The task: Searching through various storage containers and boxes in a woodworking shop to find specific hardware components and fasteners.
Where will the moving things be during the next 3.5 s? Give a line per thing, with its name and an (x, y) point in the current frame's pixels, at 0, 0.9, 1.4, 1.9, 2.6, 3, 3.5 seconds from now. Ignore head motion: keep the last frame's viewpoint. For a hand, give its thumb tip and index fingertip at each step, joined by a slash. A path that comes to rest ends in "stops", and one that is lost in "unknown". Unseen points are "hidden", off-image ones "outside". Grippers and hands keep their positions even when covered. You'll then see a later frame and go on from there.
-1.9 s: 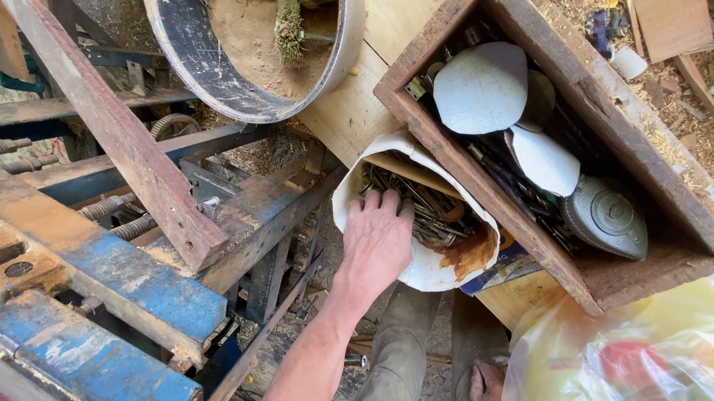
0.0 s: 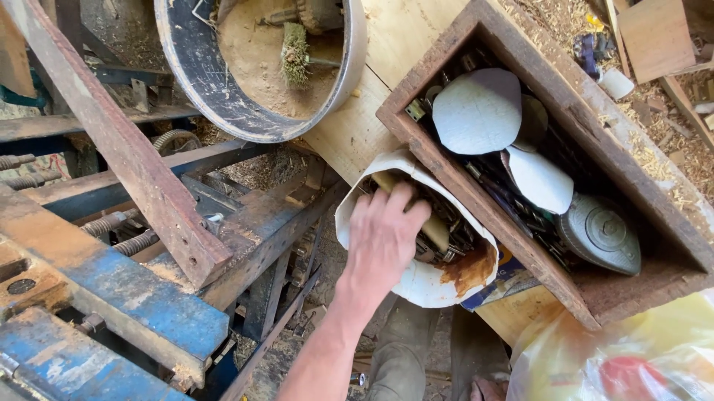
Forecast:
flat tan rectangular wood piece: (418, 212) (378, 203) (377, 208) (416, 191) stops
left hand: (406, 213)/(422, 218) (423, 252)/(434, 241) (414, 274)/(425, 239) (397, 228)/(414, 212) (412, 225)/(426, 216) (422, 216)/(430, 213) (423, 228)/(430, 221)

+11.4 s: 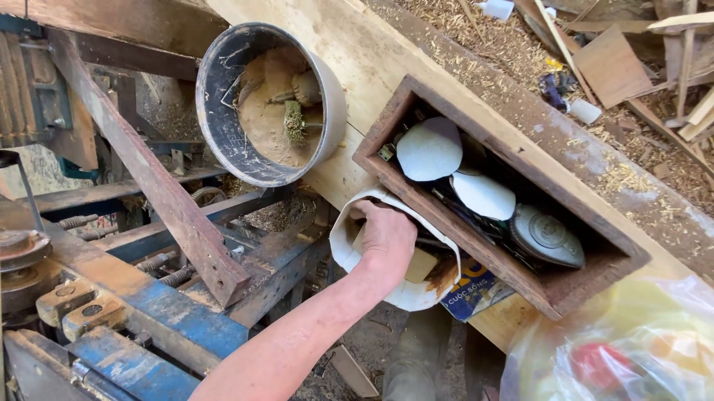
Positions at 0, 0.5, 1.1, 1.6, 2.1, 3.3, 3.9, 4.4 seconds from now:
small round metal bearing part: hidden hidden (405, 269) outside hidden hidden hidden hidden
left hand: (391, 235)/(386, 235) (404, 218)/(410, 216) (412, 269)/(407, 269) unknown

